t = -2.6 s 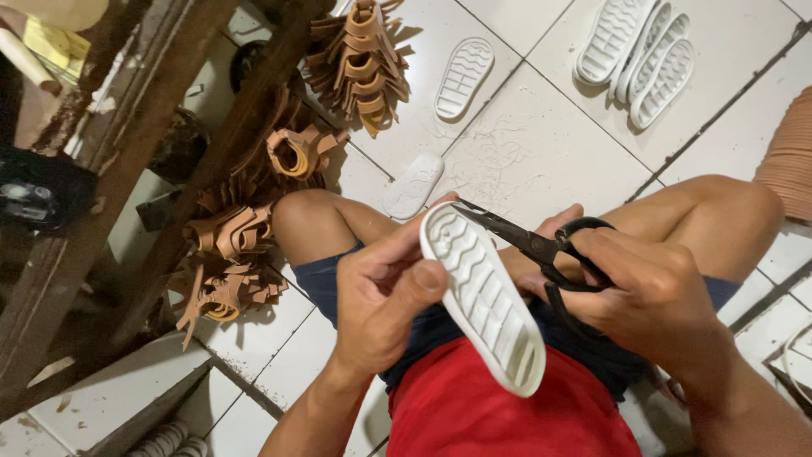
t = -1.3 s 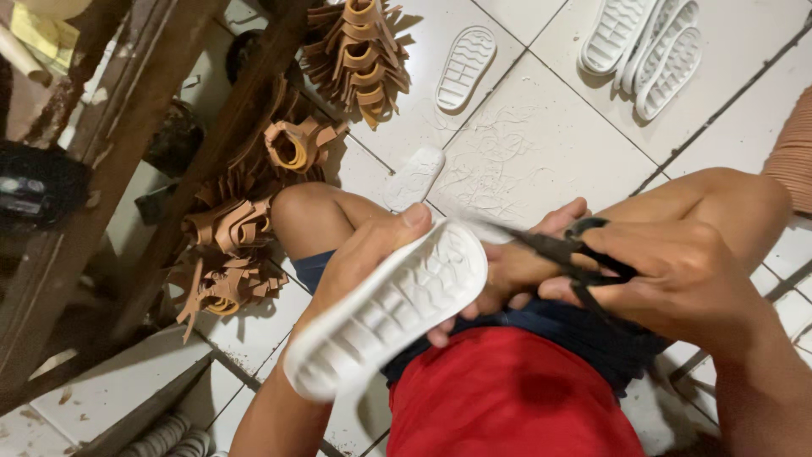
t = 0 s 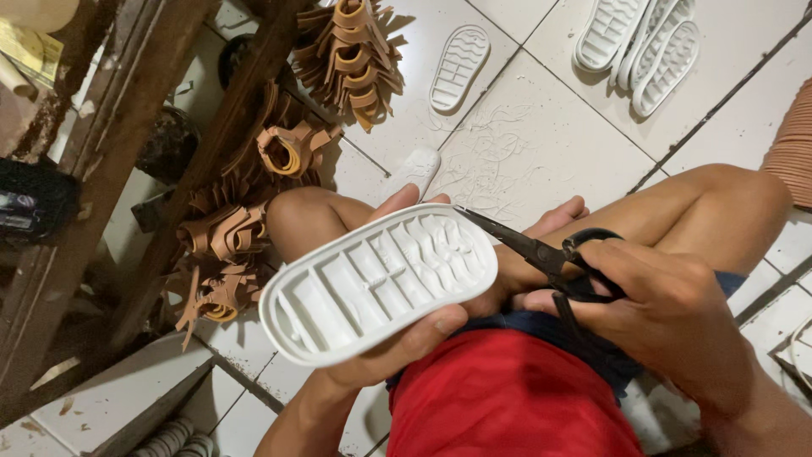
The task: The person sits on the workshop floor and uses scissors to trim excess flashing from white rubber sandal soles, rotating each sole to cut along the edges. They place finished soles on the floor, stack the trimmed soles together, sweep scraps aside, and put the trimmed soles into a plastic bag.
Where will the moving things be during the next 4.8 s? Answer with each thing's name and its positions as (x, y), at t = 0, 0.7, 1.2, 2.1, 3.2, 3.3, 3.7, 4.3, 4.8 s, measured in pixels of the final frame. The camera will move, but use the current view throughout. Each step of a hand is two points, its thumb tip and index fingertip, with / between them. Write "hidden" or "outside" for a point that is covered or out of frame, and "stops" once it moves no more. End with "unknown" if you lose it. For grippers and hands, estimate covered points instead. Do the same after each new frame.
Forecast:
black scissors: (548, 259) (537, 257) (566, 219) (581, 256) (558, 276) (566, 274) (545, 277) (582, 256) (680, 207)
white rubber sandal sole: (378, 284) (415, 266) (418, 251) (469, 313) (460, 288) (459, 279) (479, 258) (478, 290) (714, 77)
white rubber sandal sole: (414, 174) (414, 174) (414, 174) (414, 174) (414, 174) (414, 174) (414, 174) (414, 174) (439, 175)
left hand: (459, 312)/(405, 191) (444, 325)/(453, 248) (437, 293)/(457, 227) (441, 269)/(524, 280) (437, 288)/(495, 268) (436, 284)/(492, 256) (503, 302)/(487, 227) (478, 252)/(525, 283) (483, 197)/(461, 157)
right hand: (539, 309)/(585, 277) (534, 300)/(571, 267) (537, 255)/(538, 230) (569, 311)/(556, 296) (559, 303)/(589, 293) (557, 303)/(578, 274) (543, 308)/(574, 304) (564, 304)/(556, 287) (653, 208)/(637, 210)

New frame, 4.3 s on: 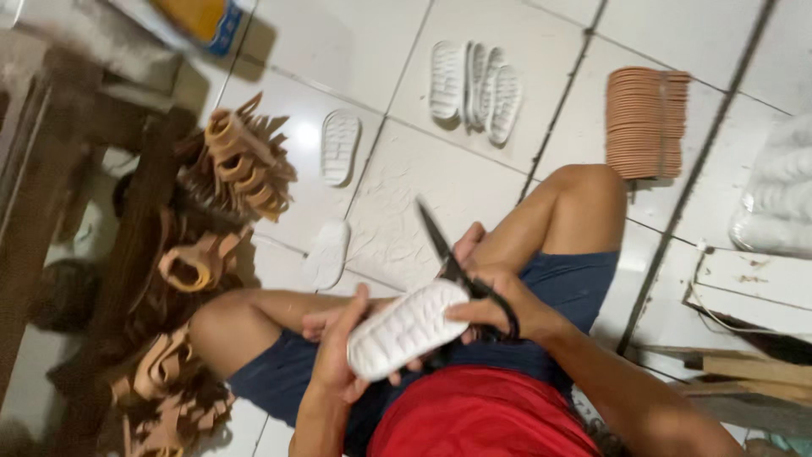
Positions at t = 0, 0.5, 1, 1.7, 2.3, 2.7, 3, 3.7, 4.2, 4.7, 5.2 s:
black scissors: (455, 270) (520, 205) (444, 259) (429, 283) (442, 290) (448, 311) (433, 315) (411, 296) (414, 299) (426, 299) (447, 299)
white rubber sandal sole: (409, 329) (528, 93) stops
white rubber sandal sole: (329, 254) (347, 234) (355, 275) (376, 293) (401, 297) (320, 285) (335, 290) (369, 302) (374, 345) (372, 362) (363, 376)
left hand: (360, 297)/(415, 311) (372, 245)/(341, 216) (313, 259)/(315, 243) (339, 325)/(323, 266) (335, 349)/(339, 273) (128, 427)/(167, 276) (182, 423)/(210, 279) (262, 367)/(281, 274) (263, 367)/(335, 310) (286, 349)/(362, 344) (309, 321)/(390, 332)
right hand: (452, 317)/(446, 305) (499, 212)/(493, 217) (425, 276)/(428, 270) (417, 303)/(414, 305) (432, 318)/(428, 322) (463, 343)/(459, 307) (461, 350)/(457, 325) (429, 319)/(442, 307) (424, 317)/(447, 316) (436, 323)/(468, 314) (459, 320)/(485, 313)

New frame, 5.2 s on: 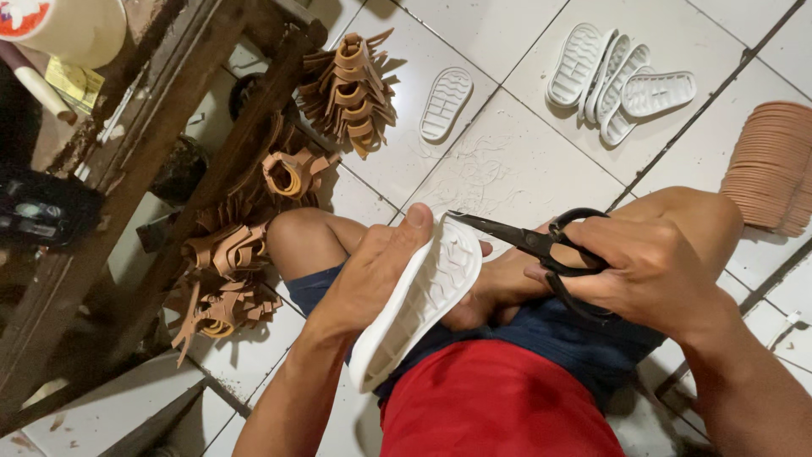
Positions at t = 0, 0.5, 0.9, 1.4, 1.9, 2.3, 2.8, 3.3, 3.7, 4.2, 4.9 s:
black scissors: (538, 245) (521, 236) (494, 248) (535, 202) (527, 239) (523, 241) (504, 237) (504, 239) (481, 220) (526, 203) (499, 243)
white rubber sandal sole: (417, 302) (444, 255) (456, 242) (440, 256) (366, 208) (380, 208) (374, 198) (410, 210) (422, 229) (448, 222) (435, 221)
left hand: (421, 210)/(479, 254) (406, 186)/(469, 203) (427, 222)/(448, 181) (486, 260)/(463, 206) (429, 254)/(388, 165) (432, 260)/(399, 171) (415, 253)/(405, 176) (443, 275)/(447, 222) (439, 324)/(458, 235) (395, 211)/(396, 143) (402, 223)/(385, 161)
right hand: (544, 268)/(574, 268) (523, 268)/(539, 235) (503, 264)/(519, 260) (512, 239)/(507, 241) (517, 283)/(550, 252) (516, 269)/(561, 264) (501, 262)/(537, 256) (513, 262)/(542, 259) (497, 244)/(515, 239) (517, 245)/(504, 241) (514, 269)/(522, 245)

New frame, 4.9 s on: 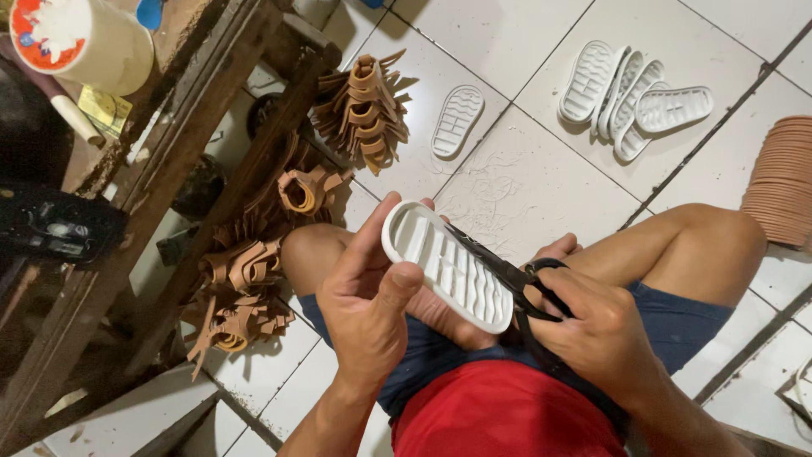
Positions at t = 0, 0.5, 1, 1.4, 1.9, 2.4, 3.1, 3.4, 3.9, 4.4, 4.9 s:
black scissors: (514, 279) (500, 268) (502, 263) (504, 258) (518, 255) (528, 271) (501, 271) (536, 265) (527, 265) (579, 249) (613, 214)
white rubber sandal sole: (447, 267) (457, 287) (458, 339) (400, 335) (385, 276) (384, 290) (422, 274) (420, 262) (460, 265) (475, 240) (667, 134)
left hand: (412, 271)/(395, 202) (403, 263)/(397, 212) (374, 259)/(428, 255) (429, 245)/(463, 267) (446, 281)/(416, 208) (454, 289)/(421, 207) (436, 319)/(421, 231) (428, 306)/(441, 235) (471, 296)/(479, 251) (472, 225)/(473, 207) (532, 176)/(513, 152)
right hand: (529, 307)/(538, 283) (518, 301)/(527, 289) (526, 279)/(540, 275) (489, 301)/(485, 279) (514, 298)/(513, 272) (526, 312)/(556, 297) (519, 300)/(534, 294) (506, 286)/(517, 255) (496, 307)/(504, 299) (558, 269)/(549, 262) (592, 223)/(586, 220)

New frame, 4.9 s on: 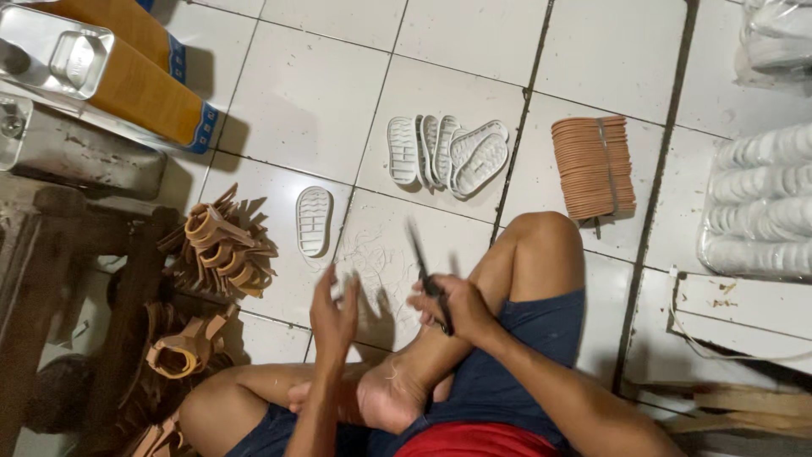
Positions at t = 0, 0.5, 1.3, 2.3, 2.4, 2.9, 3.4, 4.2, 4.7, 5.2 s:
black scissors: (429, 283) (393, 298) (354, 412) (333, 418) (331, 420) (333, 422) (348, 419) (362, 416) (342, 430) (333, 424)
white rubber sandal sole: (313, 221) (313, 253) (316, 365) (369, 418) (373, 430) outside outside (255, 426) (277, 407) (305, 386)
left hand: (352, 278)/(331, 261) (292, 260)/(251, 244) outside/(154, 416) outside/(236, 419) outside/(241, 424) outside (230, 451)/outside outside/(166, 438) outside/(182, 442) outside
right hand: (412, 301)/(413, 295) (384, 320)/(396, 304) outside/(366, 412) (359, 441)/(370, 440) (354, 437)/(366, 433) (342, 452)/(367, 433) (366, 453)/(368, 445) outside/(370, 406) outside/(376, 441) outside/(362, 433)

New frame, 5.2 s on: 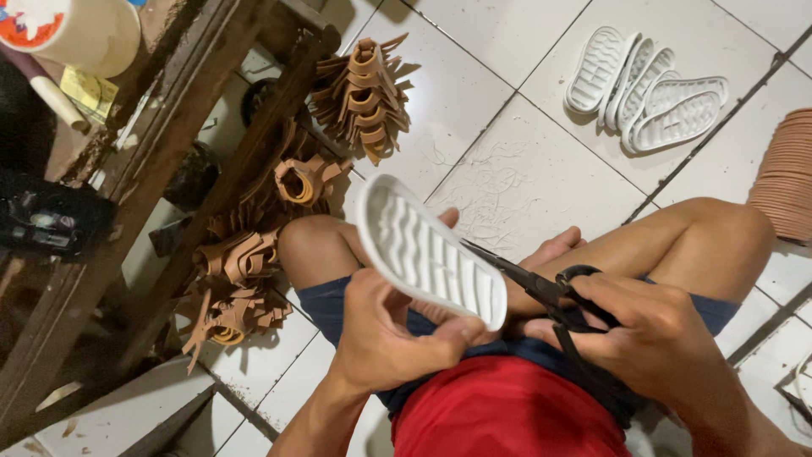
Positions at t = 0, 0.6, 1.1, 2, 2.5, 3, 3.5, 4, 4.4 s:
black scissors: (543, 289) (543, 291) (562, 265) (551, 282) (537, 270) (540, 287) (541, 280) (547, 278) (549, 277)
white rubber sandal sole: (431, 254) (448, 320) (517, 285) (499, 291) (491, 301) (474, 348) (459, 354) (445, 354) (432, 350)
left hand: (464, 330)/(472, 274) (480, 387)/(503, 258) (469, 316)/(467, 215) (466, 297)/(448, 215) (454, 295)/(450, 224) (418, 304)/(455, 253) (416, 287)/(474, 284) (424, 273)/(454, 313) (435, 252)/(468, 304)
right hand: (537, 337)/(580, 312) (529, 332)/(529, 302) (561, 309)/(534, 312) (571, 315)/(583, 295) (556, 297)/(571, 283) (565, 302)/(585, 311) (547, 307)/(578, 303) (566, 296)/(591, 299) (563, 304)/(582, 287)

